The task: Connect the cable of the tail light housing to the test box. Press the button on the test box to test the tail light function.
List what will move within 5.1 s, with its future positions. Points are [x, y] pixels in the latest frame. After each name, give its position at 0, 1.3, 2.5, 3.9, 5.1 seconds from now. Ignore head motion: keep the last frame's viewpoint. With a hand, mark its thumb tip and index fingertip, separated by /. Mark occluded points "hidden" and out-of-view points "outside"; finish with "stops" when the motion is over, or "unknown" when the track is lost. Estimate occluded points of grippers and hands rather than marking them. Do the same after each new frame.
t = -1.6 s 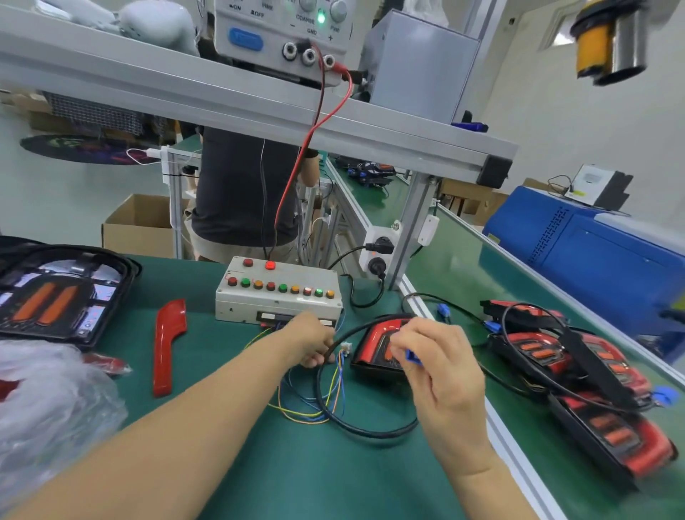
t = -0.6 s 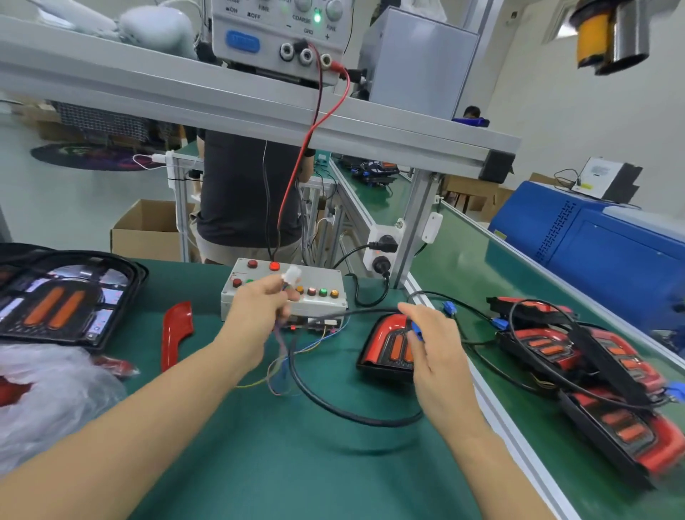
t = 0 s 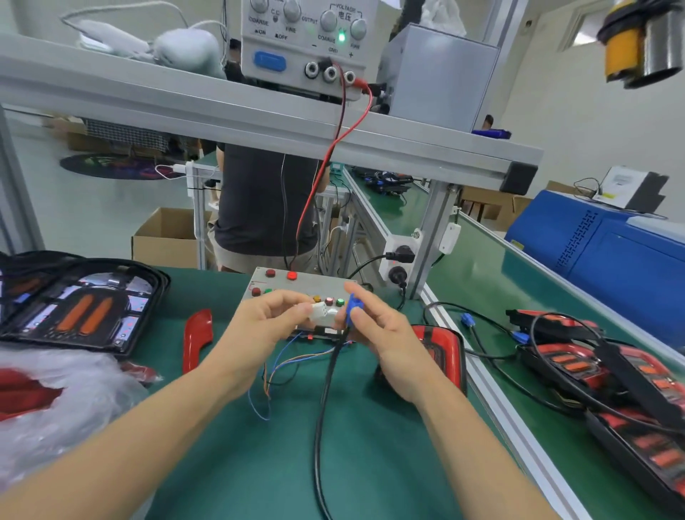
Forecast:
red tail light with black cable: [437, 354] [437, 354] [437, 354] [415, 343] [415, 341]
white connector with colored test wires: [321, 313] [313, 329] [295, 333] [377, 372] [377, 372]
left hand: [308, 307]/[317, 306] [300, 331]/[311, 324] [291, 339]/[307, 334] [221, 320]/[249, 275] [236, 321]/[256, 276]
right hand: [347, 312]/[341, 284] [335, 329]/[325, 331] [376, 319]/[391, 298] [453, 338]/[426, 341] [450, 341]/[425, 338]

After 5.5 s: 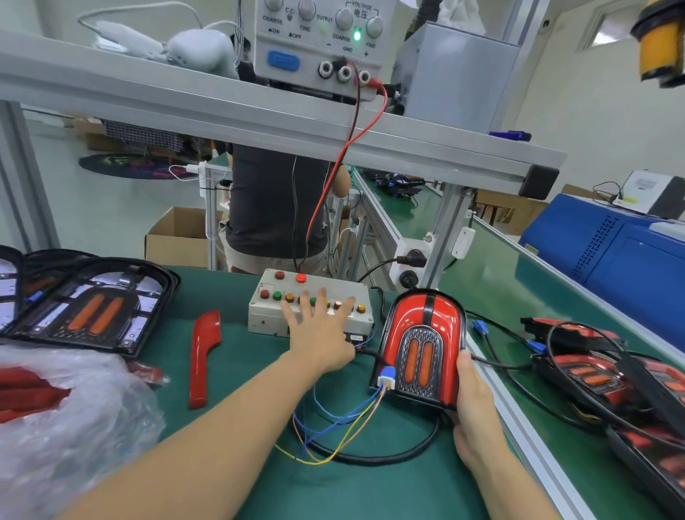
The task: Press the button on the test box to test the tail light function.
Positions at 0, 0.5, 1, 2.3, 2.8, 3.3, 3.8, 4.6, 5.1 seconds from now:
red tail light with black cable: [422, 348] [421, 349] [421, 349] [438, 344] [430, 346] [427, 346] [435, 349] [414, 366] [427, 359]
white connector with colored test wires: [385, 383] [385, 383] [385, 383] [385, 383] [385, 383] [385, 383] [385, 383] [347, 356] [349, 353]
left hand: [338, 343]/[350, 291] [356, 354]/[347, 297] [351, 353]/[352, 299] [347, 351]/[353, 302] [341, 341]/[349, 299] [337, 336]/[350, 298] [406, 360]/[368, 370] [350, 348]/[340, 361] [349, 353]/[350, 356]
right hand: [460, 349]/[430, 348] [458, 349]/[430, 348] [458, 344]/[430, 347] [480, 350]/[451, 342] [471, 350]/[439, 345] [467, 346]/[434, 345] [471, 349]/[438, 350] [444, 362]/[427, 370] [345, 364]/[335, 336]

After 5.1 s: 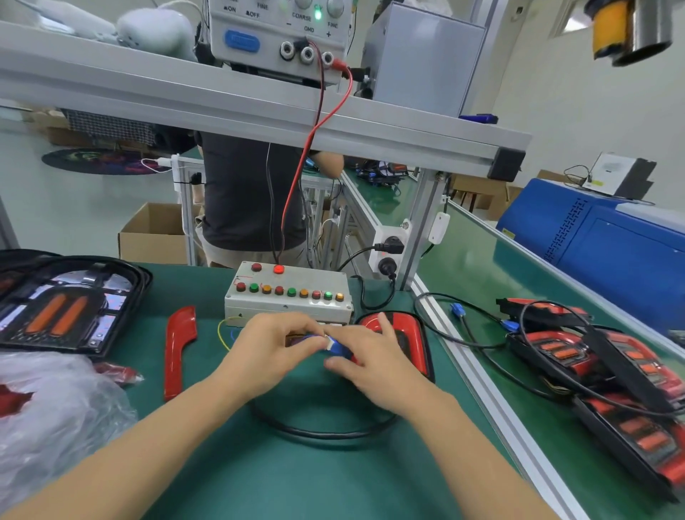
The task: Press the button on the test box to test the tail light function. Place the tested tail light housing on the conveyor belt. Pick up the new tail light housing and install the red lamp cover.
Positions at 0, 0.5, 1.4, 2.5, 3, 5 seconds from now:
red tail light with black cable: [405, 341] [405, 341] [391, 351] [633, 309] [611, 318] [592, 318]
white connector with colored test wires: [324, 341] [320, 344] [287, 364] [279, 361] [283, 359] [305, 379]
black tail light housing with orange strips: [64, 308] [64, 308] [64, 308] hidden hidden [82, 289]
left hand: [326, 341]/[327, 344] [327, 345]/[324, 348] [291, 357]/[280, 357] [276, 363]/[275, 361] [278, 363]/[276, 357] [58, 244]/[28, 260]
right hand: [323, 352]/[312, 326] [322, 345]/[320, 340] [407, 335]/[417, 333] [681, 295]/outside [634, 302]/[627, 306] [310, 376]/[320, 348]

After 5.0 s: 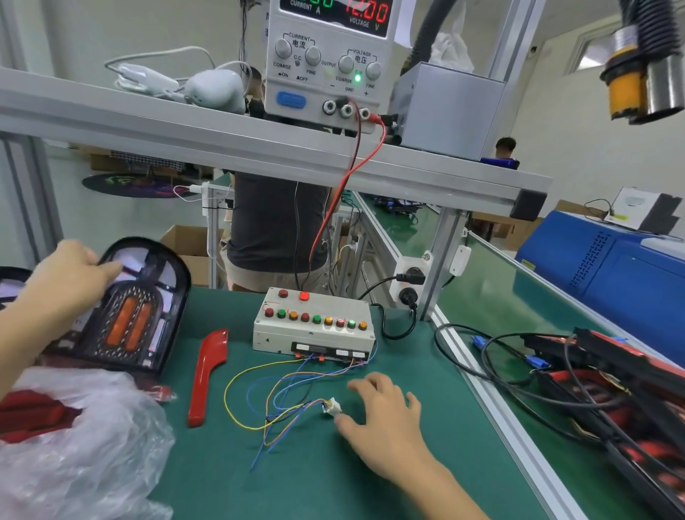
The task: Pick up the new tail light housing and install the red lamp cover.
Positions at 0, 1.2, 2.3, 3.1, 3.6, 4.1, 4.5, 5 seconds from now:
black tail light housing with orange strips: [131, 311] [402, 338] [411, 392] [401, 405] [398, 405] [425, 406] [425, 406] [403, 413]
curved red lamp cover: [205, 372] [205, 372] [205, 372] [201, 390] [224, 381] [304, 264] [377, 330] [432, 392]
left hand: [109, 267]/[83, 281] [225, 370]/[224, 337] [212, 335]/[231, 315] [215, 350]/[227, 341] [217, 341]/[221, 336] [303, 257]/[300, 238] [367, 309]/[361, 299] [366, 378]/[362, 374]
right hand: [335, 405]/[345, 376] [427, 332]/[386, 315] [426, 367]/[399, 383] [413, 377]/[427, 408] [403, 374]/[415, 359] [318, 343]/[325, 323] [373, 366]/[372, 343] [440, 415]/[435, 418]

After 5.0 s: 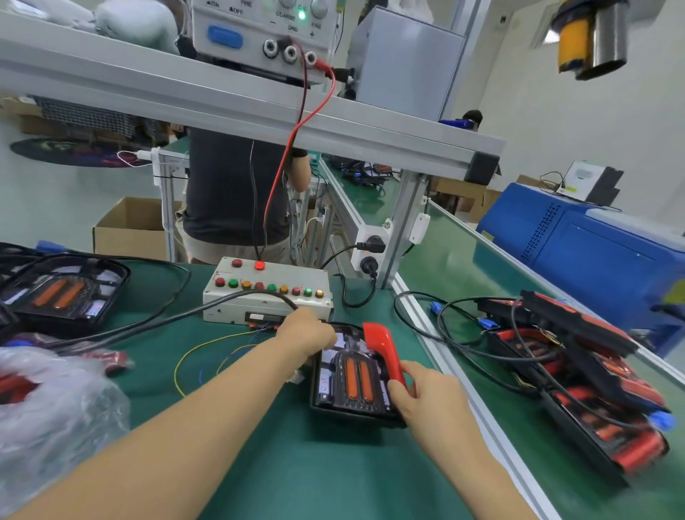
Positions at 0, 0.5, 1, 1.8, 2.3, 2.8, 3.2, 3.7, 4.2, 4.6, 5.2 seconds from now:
black tail light housing with orange strips: [358, 375] [342, 377] [336, 376] [329, 377] [325, 377] hidden hidden hidden [316, 382] [316, 382] [323, 375]
curved red lamp cover: [387, 355] [371, 348] [361, 344] [354, 349] [349, 348] hidden hidden hidden [329, 340] [329, 340] [349, 348]
curved red lamp cover: hidden hidden hidden hidden hidden hidden hidden hidden hidden [300, 313] [342, 349]
left hand: [324, 345]/[320, 340] [317, 328]/[319, 325] [344, 310]/[336, 314] [332, 310]/[326, 320] [325, 298]/[316, 312] unknown
right hand: [393, 375]/[389, 378] [377, 371]/[380, 379] [367, 376]/[370, 347] [357, 374]/[340, 372] [352, 377]/[339, 375] unknown

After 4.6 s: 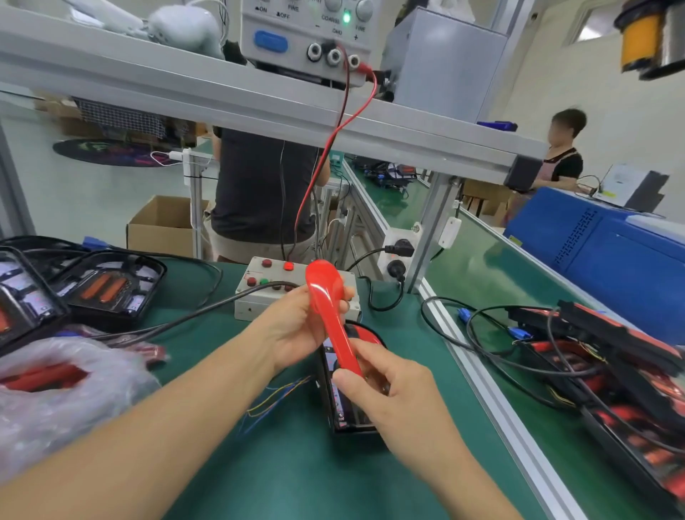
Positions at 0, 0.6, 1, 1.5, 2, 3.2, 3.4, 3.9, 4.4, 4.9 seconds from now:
black tail light housing with orange strips: [348, 397] [355, 380] [366, 374] [363, 370] [363, 365] [367, 368] [370, 367] [366, 374] stops
curved red lamp cover: [367, 336] [385, 355] [390, 356] [386, 356] [391, 351] [395, 345] [400, 343] [394, 348] stops
curved red lamp cover: [333, 316] [373, 354] [332, 367] [328, 366] [327, 368] [328, 372] [330, 370] [324, 375] [328, 367] [325, 373]
left hand: [340, 291]/[349, 288] [332, 334]/[336, 340] [318, 302]/[348, 331] [339, 320]/[337, 316] [336, 317]/[332, 311] [334, 297]/[335, 305] [346, 307]/[343, 304] [334, 303]/[332, 308] [334, 304]/[340, 314] [326, 305]/[331, 315]
right hand: [336, 372]/[331, 362] [368, 382]/[369, 359] [337, 413]/[348, 387] [328, 445]/[351, 397] [320, 415]/[335, 383] [328, 463]/[325, 420] [333, 453]/[332, 416] [333, 452]/[329, 419] [334, 453]/[333, 416] [333, 456]/[329, 426]

